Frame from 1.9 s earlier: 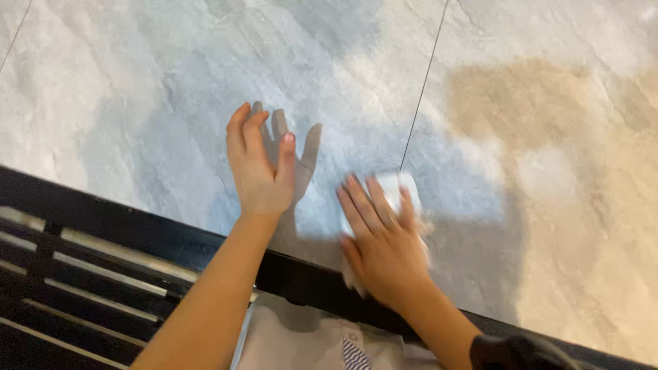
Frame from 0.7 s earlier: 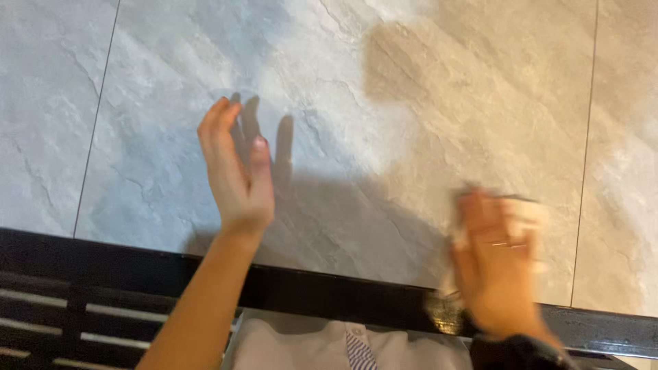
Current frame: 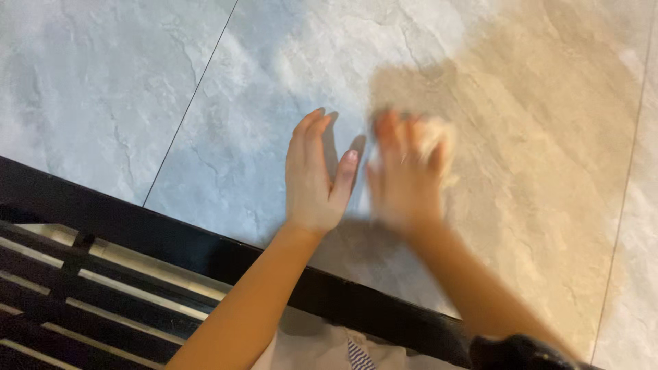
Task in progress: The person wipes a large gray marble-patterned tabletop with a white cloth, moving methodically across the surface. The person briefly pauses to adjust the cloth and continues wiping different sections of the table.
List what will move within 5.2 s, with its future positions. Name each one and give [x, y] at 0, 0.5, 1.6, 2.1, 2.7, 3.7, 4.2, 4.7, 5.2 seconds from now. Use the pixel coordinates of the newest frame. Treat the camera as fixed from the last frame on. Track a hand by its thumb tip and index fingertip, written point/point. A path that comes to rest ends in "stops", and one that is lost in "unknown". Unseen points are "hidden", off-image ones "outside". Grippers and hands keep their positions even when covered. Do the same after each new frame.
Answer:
white wiping cloth: [416, 160] [542, 217] [523, 225] [454, 151] [545, 271] [512, 261] [404, 111] [417, 241] [359, 81]
left hand: [351, 149]/[329, 113] [347, 153]/[329, 120] [354, 149]/[337, 122] [357, 155]/[341, 120] [350, 160]/[334, 125] [344, 159]/[330, 125] [317, 149]/[307, 115] [200, 70]/[190, 74] [199, 55]/[209, 56]
right hand: [374, 169]/[385, 124] [500, 197]/[526, 160] [478, 209]/[499, 167] [411, 137]/[437, 98] [495, 259]/[512, 216] [465, 254]/[478, 210] [354, 97]/[381, 57] [384, 223]/[407, 182] [320, 58]/[353, 24]

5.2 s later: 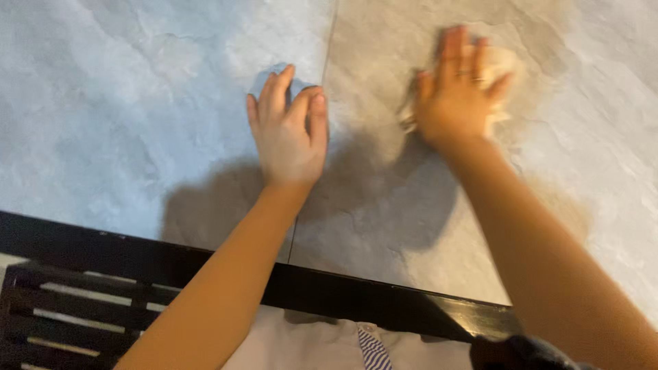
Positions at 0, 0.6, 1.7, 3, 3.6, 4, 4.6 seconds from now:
white wiping cloth: [467, 89] [498, 209] [428, 218] [489, 188] [380, 107] [463, 222] [420, 77]
left hand: [320, 99]/[318, 95] [313, 107]/[312, 93] [321, 98]/[290, 62] [329, 100]/[289, 55] [325, 97]/[282, 52] [309, 101]/[276, 64] [316, 85]/[275, 53]
right hand: [422, 72]/[452, 31] [452, 203]/[467, 155] [381, 228]/[383, 176] [444, 187]/[456, 139] [330, 123]/[332, 71] [412, 237]/[412, 185] [360, 83]/[378, 29]

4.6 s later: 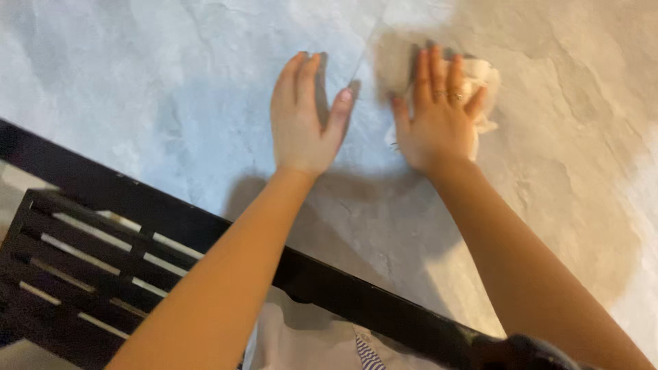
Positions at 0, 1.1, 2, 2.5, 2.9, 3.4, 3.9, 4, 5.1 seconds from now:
white wiping cloth: [452, 103] [430, 139] [420, 160] [278, 122] [312, 193] [353, 92] [204, 119] [205, 141] [174, 89]
left hand: [348, 92]/[317, 54] [449, 166]/[470, 122] [428, 185]/[454, 144] [299, 146]/[305, 101] [323, 225]/[339, 182] [369, 116]/[384, 71] [226, 142]/[224, 95] [229, 164]/[230, 116] [196, 117]/[194, 69]
right hand: [392, 98]/[421, 49] [491, 198]/[532, 174] [497, 188]/[535, 162] [499, 186]/[537, 162] [457, 184]/[504, 163] [426, 206]/[466, 182] [434, 195]/[472, 173] [434, 191]/[473, 171] [428, 184]/[466, 169]

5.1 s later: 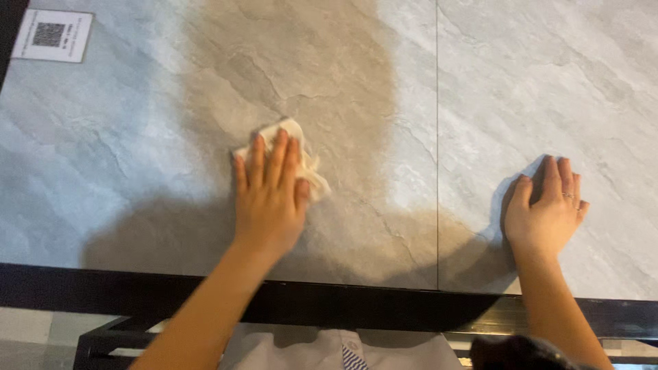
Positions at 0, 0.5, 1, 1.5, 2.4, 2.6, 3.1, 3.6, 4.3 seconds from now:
white wiping cloth: [278, 164] [398, 193] [342, 169] [363, 212] [211, 214] [270, 238] [266, 123] [127, 212] [195, 94]
left hand: [305, 184]/[292, 140] [420, 214]/[419, 168] [366, 180]/[350, 140] [386, 234]/[377, 187] [238, 228]/[221, 182] [289, 257]/[288, 209] [287, 140]/[279, 96] [153, 232]/[142, 183] [215, 106]/[210, 59]
right hand: [523, 177]/[550, 154] [520, 178]/[548, 155] [512, 177]/[540, 155] [509, 181]/[540, 159] [521, 166]/[549, 147] [486, 168]/[517, 137] [366, 191]/[387, 157] [368, 189]/[386, 158] [363, 190]/[381, 160]

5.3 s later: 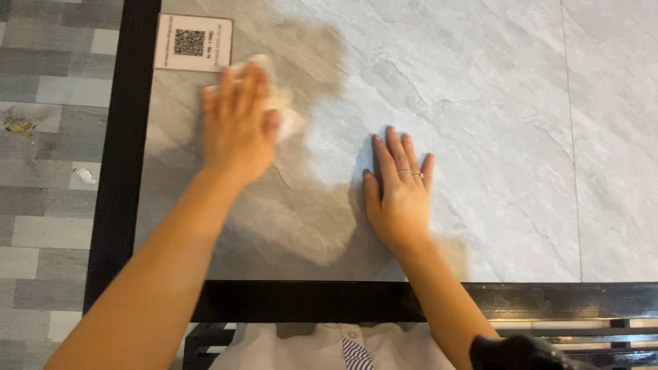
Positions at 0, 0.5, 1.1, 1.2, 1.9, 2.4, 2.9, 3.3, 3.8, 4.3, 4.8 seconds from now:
white wiping cloth: [251, 100] [338, 181] [560, 207] [594, 200] [409, 194] [398, 134] [382, 232] [372, 111] [305, 231] [415, 170] [348, 135]
left hand: [280, 109]/[261, 68] [353, 194]/[340, 154] [304, 88]/[274, 40] [278, 77]/[244, 32] [279, 82]/[248, 42] [234, 82]/[223, 39] [237, 80]/[229, 38] [234, 74]/[231, 37] [229, 74]/[227, 44] [227, 69]/[224, 38] [231, 71]/[223, 34]
right hand: [371, 175]/[378, 139] [359, 180]/[353, 143] [565, 216]/[579, 176] [598, 197]/[615, 170] [395, 188]/[421, 149] [388, 126]/[431, 99] [370, 224]/[379, 183] [357, 104]/[392, 79] [290, 237]/[294, 188] [407, 167]/[434, 135] [334, 128]/[368, 111]

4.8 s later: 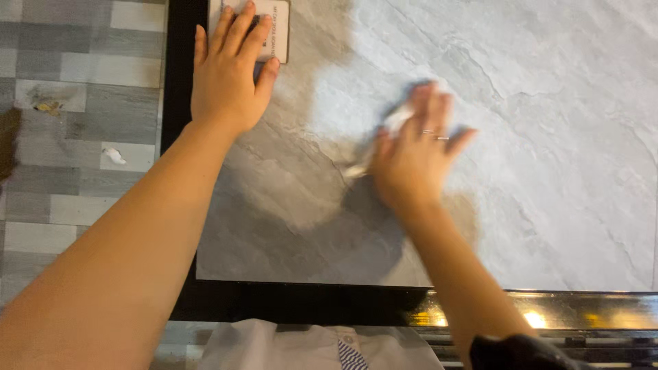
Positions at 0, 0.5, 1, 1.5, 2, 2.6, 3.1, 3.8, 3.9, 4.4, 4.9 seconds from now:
white wiping cloth: [399, 131] [391, 217] [269, 193] [336, 255] [281, 249] outside outside outside outside outside outside
left hand: [275, 61]/[267, 19] [280, 68]/[272, 24] [288, 106]/[285, 46] [279, 126]/[287, 59] [279, 128]/[289, 63] [234, 86]/[267, 59] outside outside outside outside outside
right hand: [385, 124]/[422, 103] [378, 212]/[398, 165] [255, 197]/[294, 166] [330, 238]/[383, 245] [272, 232]/[322, 222] outside outside outside outside outside outside

